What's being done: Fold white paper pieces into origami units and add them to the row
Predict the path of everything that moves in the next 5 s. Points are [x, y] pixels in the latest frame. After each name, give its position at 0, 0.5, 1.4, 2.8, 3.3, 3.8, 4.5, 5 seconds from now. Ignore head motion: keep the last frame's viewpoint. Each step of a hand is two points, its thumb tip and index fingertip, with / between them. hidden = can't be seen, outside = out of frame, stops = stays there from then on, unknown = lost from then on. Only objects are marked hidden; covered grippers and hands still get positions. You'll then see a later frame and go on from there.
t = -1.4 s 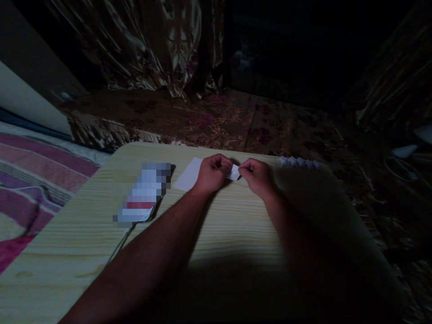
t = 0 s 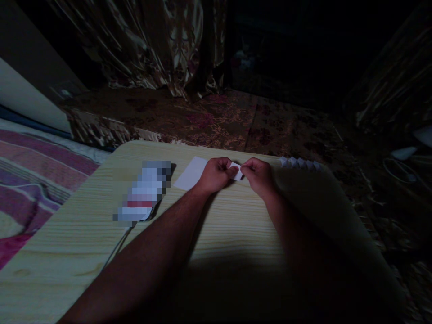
white folded origami paper: [236, 171] [238, 174] [233, 162] [235, 162] [239, 163] [240, 165] [239, 171] [238, 169]
left hand: [238, 168]/[233, 174] [236, 166]/[236, 171] [233, 164]/[232, 155] [237, 165]/[234, 160] stops
right hand: [242, 168]/[243, 170] [243, 169]/[243, 170] [240, 166]/[244, 158] [233, 172]/[243, 161] [243, 164]/[241, 158] [244, 166]/[240, 165] [249, 167]/[244, 165] [242, 164]/[242, 159]

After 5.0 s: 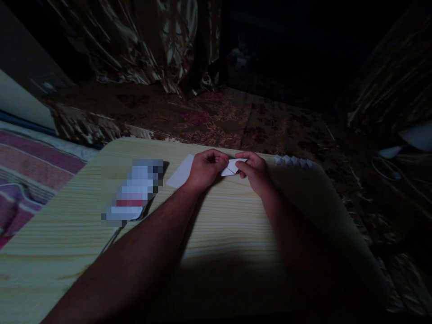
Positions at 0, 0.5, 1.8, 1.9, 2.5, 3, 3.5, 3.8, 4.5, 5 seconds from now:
white folded origami paper: [232, 167] [232, 167] [229, 167] [228, 166] [228, 164] [226, 170] [224, 174] [222, 177] [232, 163] [231, 156]
left hand: [230, 160]/[228, 159] [234, 165]/[231, 161] [233, 165]/[229, 168] [233, 165]/[228, 168] [233, 165]/[228, 168] [231, 161]/[228, 164] stops
right hand: [237, 162]/[237, 157] [238, 160]/[236, 160] [235, 163]/[235, 169] [234, 164]/[235, 169] [233, 168]/[234, 170] [232, 173]/[234, 175] [231, 175]/[232, 177] [231, 177]/[232, 179] [237, 165]/[239, 167] [234, 166]/[243, 163]

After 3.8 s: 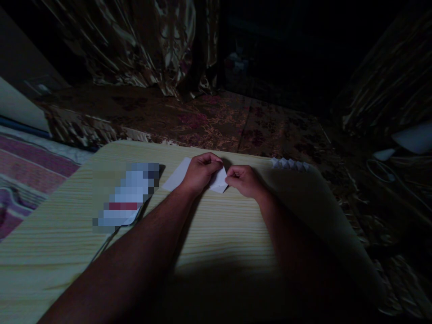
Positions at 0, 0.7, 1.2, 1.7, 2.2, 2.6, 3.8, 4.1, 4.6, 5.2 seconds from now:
white folded origami paper: [219, 180] [230, 166] [228, 160] [230, 161] [231, 165] stops
right hand: [228, 180]/[229, 182] [234, 168]/[236, 170] [231, 169]/[240, 166] [233, 167]/[237, 164] [235, 164]/[236, 167] [233, 165]/[236, 167] [233, 165]/[233, 167] [234, 165]/[234, 167] [233, 167]/[234, 171] [232, 169]/[236, 176]

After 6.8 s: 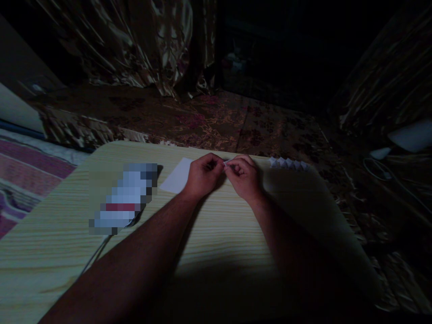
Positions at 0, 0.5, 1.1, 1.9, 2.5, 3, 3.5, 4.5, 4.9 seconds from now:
white folded origami paper: [226, 164] [226, 164] [225, 165] [224, 172] [224, 170] [224, 171] stops

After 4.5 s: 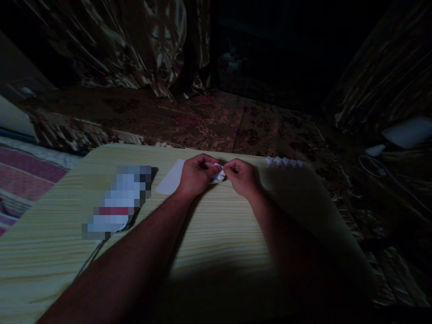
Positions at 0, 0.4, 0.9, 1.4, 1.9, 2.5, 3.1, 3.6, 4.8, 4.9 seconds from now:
left hand: [222, 167]/[218, 165] [223, 168]/[219, 165] [222, 167]/[219, 168] [219, 169]/[218, 168] [221, 166]/[219, 168] [223, 168]/[220, 172] [221, 169]/[220, 174] [222, 172]/[221, 175] stops

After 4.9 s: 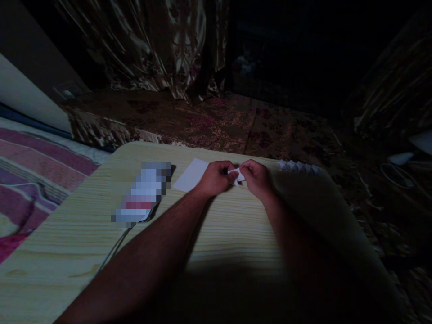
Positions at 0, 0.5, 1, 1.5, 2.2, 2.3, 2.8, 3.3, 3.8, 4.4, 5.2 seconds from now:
white folded origami paper: [238, 175] [239, 175] [239, 176] [242, 169] [235, 163] [236, 163] [235, 163] [233, 168] [231, 165] [233, 170] [234, 173]
left hand: [237, 173]/[236, 176] [238, 174]/[236, 177] [238, 175]/[236, 178] [244, 177]/[240, 167] [240, 172]/[233, 165] [240, 171]/[232, 165] [238, 170]/[232, 165] [238, 166]/[234, 164] [235, 163]/[232, 158] [235, 167]/[235, 161] [234, 170]/[238, 163]
right hand: [241, 168]/[240, 171] [242, 167]/[243, 170] [241, 168]/[242, 172] [249, 161]/[249, 167] [240, 168]/[242, 172] [240, 168]/[241, 173] [239, 167]/[241, 173] [236, 171]/[237, 175] [239, 170]/[239, 166] [239, 172]/[237, 169] [240, 168]/[241, 169]

